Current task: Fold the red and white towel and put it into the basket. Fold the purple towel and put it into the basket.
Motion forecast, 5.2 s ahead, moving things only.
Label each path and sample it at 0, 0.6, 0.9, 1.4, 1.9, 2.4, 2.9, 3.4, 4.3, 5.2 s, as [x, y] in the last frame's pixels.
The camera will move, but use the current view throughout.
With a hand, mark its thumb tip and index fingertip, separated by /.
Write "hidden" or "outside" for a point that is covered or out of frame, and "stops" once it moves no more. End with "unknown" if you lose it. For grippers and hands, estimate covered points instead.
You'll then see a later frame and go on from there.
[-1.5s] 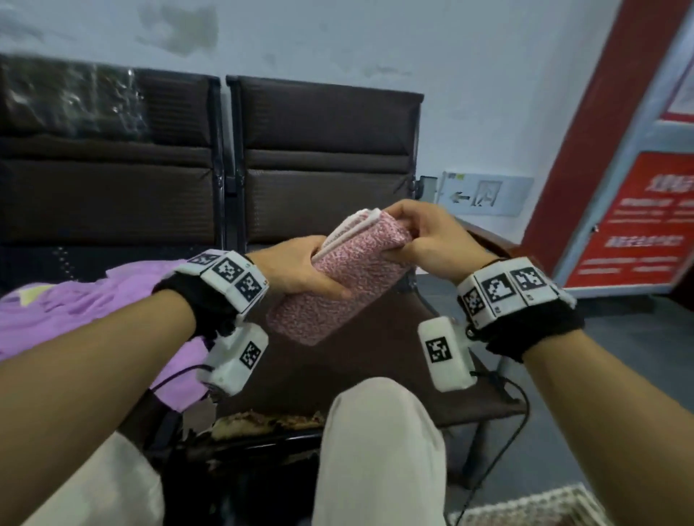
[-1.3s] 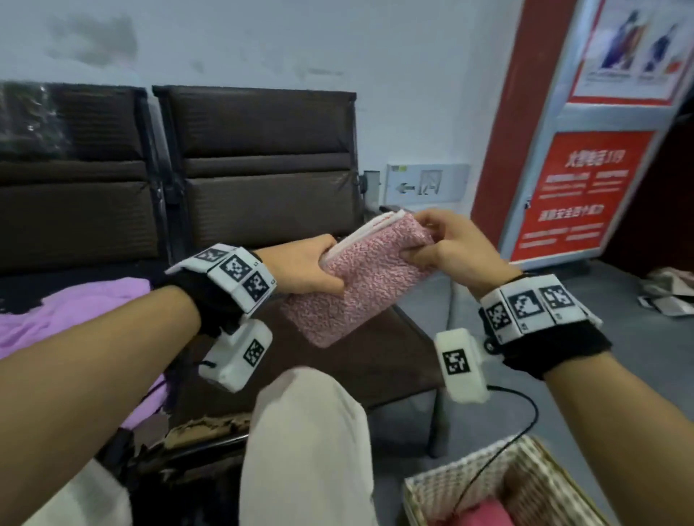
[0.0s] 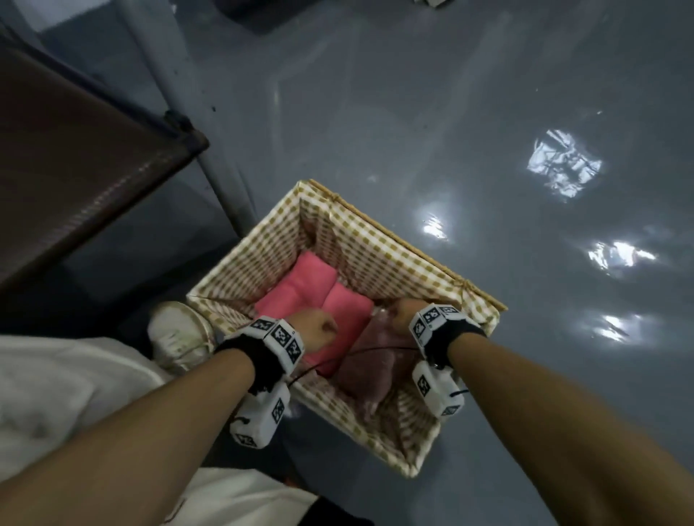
red and white speckled towel: [371, 363] [353, 380] hidden hidden hidden hidden hidden hidden hidden hidden
left hand: [336, 331]/[338, 330] outside unknown
right hand: [383, 318]/[387, 315] [132, 150]/[126, 154] outside outside outside unknown

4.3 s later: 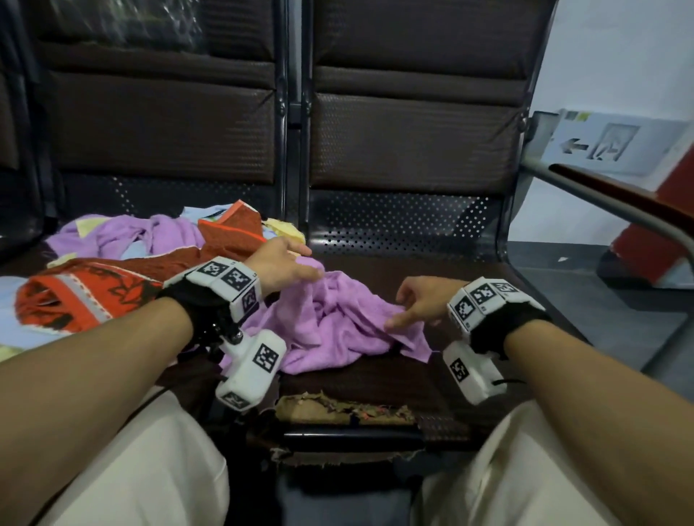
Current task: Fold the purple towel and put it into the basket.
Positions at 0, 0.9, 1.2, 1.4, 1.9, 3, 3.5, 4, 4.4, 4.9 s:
purple towel: [327, 320] [328, 284] [329, 305] [332, 307] [346, 306] [327, 303] [338, 306] [342, 308] [332, 319] [317, 310]
left hand: [322, 275]/[314, 257] [294, 182]/[300, 191] [293, 203]/[301, 210] [323, 227]/[316, 225] [329, 232]/[331, 209] [306, 230]/[307, 226] [336, 227]/[337, 232] [352, 238]/[351, 235] [337, 256]/[346, 251] [260, 218]/[275, 220]
right hand: [380, 327]/[400, 309] [406, 215]/[392, 216] [370, 233]/[358, 236] [371, 250]/[357, 252] [393, 220]/[383, 219] [340, 259]/[339, 241] [339, 223]/[344, 232] [348, 222]/[354, 232] [337, 242]/[354, 251] [345, 244]/[375, 279]

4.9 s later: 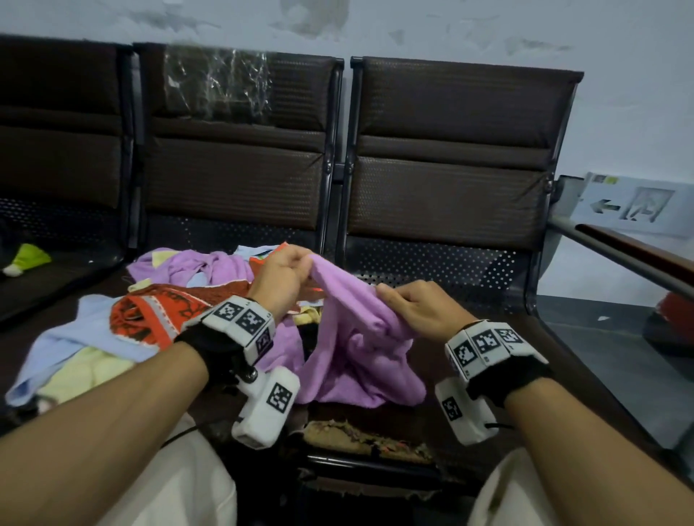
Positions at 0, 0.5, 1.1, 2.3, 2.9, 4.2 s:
purple towel: [349, 342] [327, 359] [342, 362] [388, 326] [434, 270] [395, 333]
left hand: [308, 261]/[319, 264] [266, 254]/[283, 255] [282, 242]/[289, 243] [335, 209]/[344, 196] [305, 146]/[321, 146] [381, 279]/[386, 274]
right hand: [376, 288]/[400, 320] [407, 339]/[426, 363] [453, 343]/[450, 336] [538, 239]/[535, 244] [593, 171]/[589, 181] [407, 278]/[412, 287]

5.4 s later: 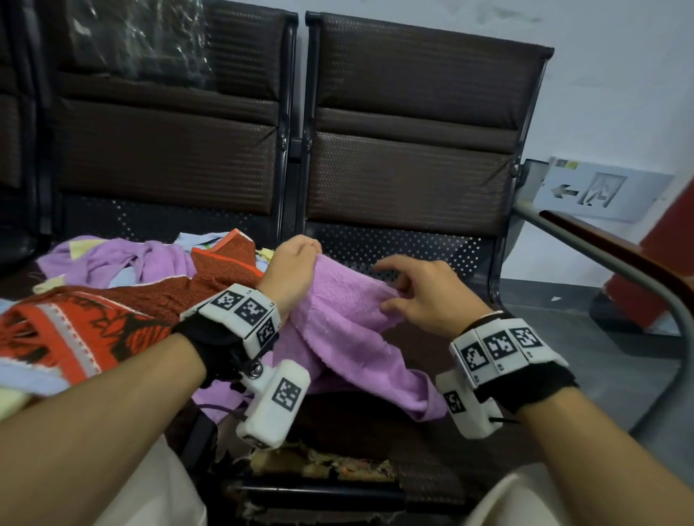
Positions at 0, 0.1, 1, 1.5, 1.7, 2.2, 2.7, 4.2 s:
purple towel: [342, 331] [345, 333] [372, 295] [379, 201] [378, 231] [391, 421] [374, 370] [374, 357]
left hand: [306, 246]/[323, 252] [321, 245]/[338, 256] [334, 193]/[336, 195] [313, 114]/[336, 105] [329, 171]/[353, 159] [350, 419]/[365, 412] [332, 314]/[338, 309] [338, 338]/[338, 334]
right hand: [380, 308]/[374, 285] [384, 316]/[385, 313] [427, 166]/[428, 166] [441, 113]/[435, 109] [445, 196]/[440, 190] [451, 438]/[449, 435] [407, 319]/[406, 320] [407, 351]/[414, 348]

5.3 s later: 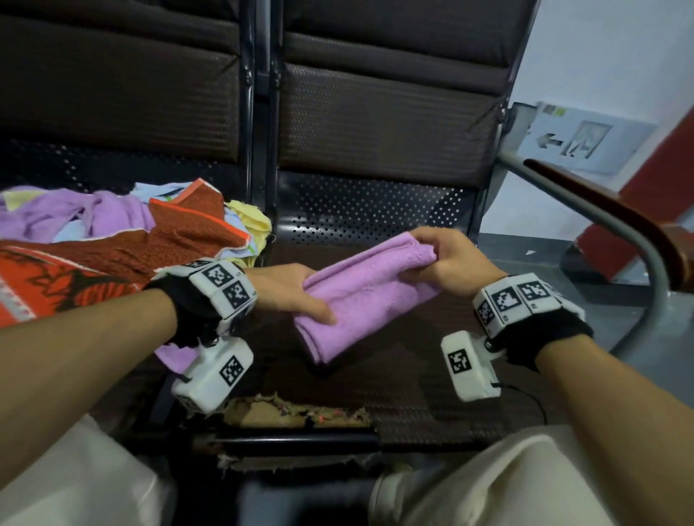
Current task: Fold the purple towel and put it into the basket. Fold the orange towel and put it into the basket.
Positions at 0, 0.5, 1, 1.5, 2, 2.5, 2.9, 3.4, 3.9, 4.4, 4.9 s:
purple towel: [364, 295] [377, 277] [380, 270] [399, 285] [517, 260] outside outside outside outside hidden hidden
orange patterned towel: [108, 262] [108, 262] [108, 262] [108, 262] [108, 262] [108, 262] [108, 262] [108, 262] [108, 262] [108, 262] [57, 259]
left hand: [339, 323]/[335, 308] [325, 283]/[335, 279] [311, 276]/[320, 274] [374, 275]/[359, 207] [448, 310]/[442, 281] outside outside outside [494, 251]/[521, 259] [160, 243]/[177, 238] [178, 256]/[178, 258]
right hand: [401, 277]/[393, 251] [418, 266]/[420, 257] [420, 261]/[420, 251] [407, 257]/[394, 240] [587, 215]/[595, 178] outside outside outside [544, 293]/[530, 289] [227, 249]/[226, 248] [205, 272]/[201, 270]

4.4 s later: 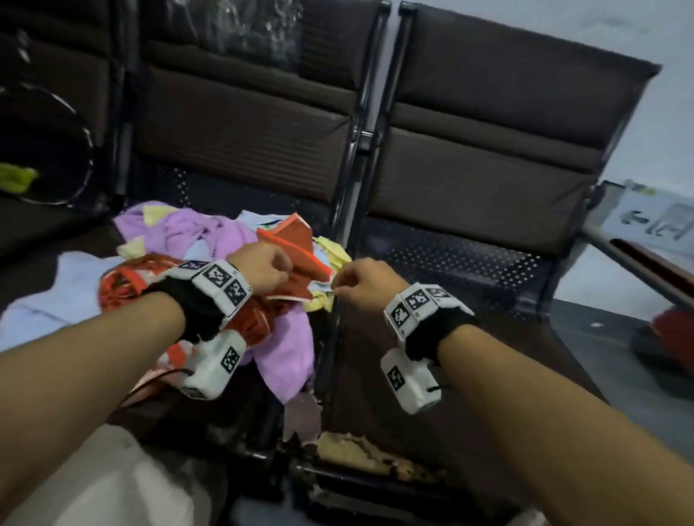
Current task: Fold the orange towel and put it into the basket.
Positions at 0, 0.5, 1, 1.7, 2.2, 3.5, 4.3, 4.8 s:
orange patterned towel: [244, 291] [218, 288] [392, 320] [429, 379] [425, 389] [415, 358] [411, 365] [421, 364]
left hand: [282, 277]/[294, 274] [287, 288]/[287, 289] [405, 301]/[396, 280] [424, 305]/[416, 294] [403, 378]/[381, 360] [431, 240]/[433, 256] [371, 221]/[370, 229] [381, 242]/[379, 242]
right hand: [336, 292]/[332, 289] [302, 304]/[299, 302] [456, 243]/[456, 250] [460, 312]/[465, 304] [473, 387]/[474, 380] [416, 288]/[411, 274] [471, 363]/[486, 353] [482, 307]/[474, 315]

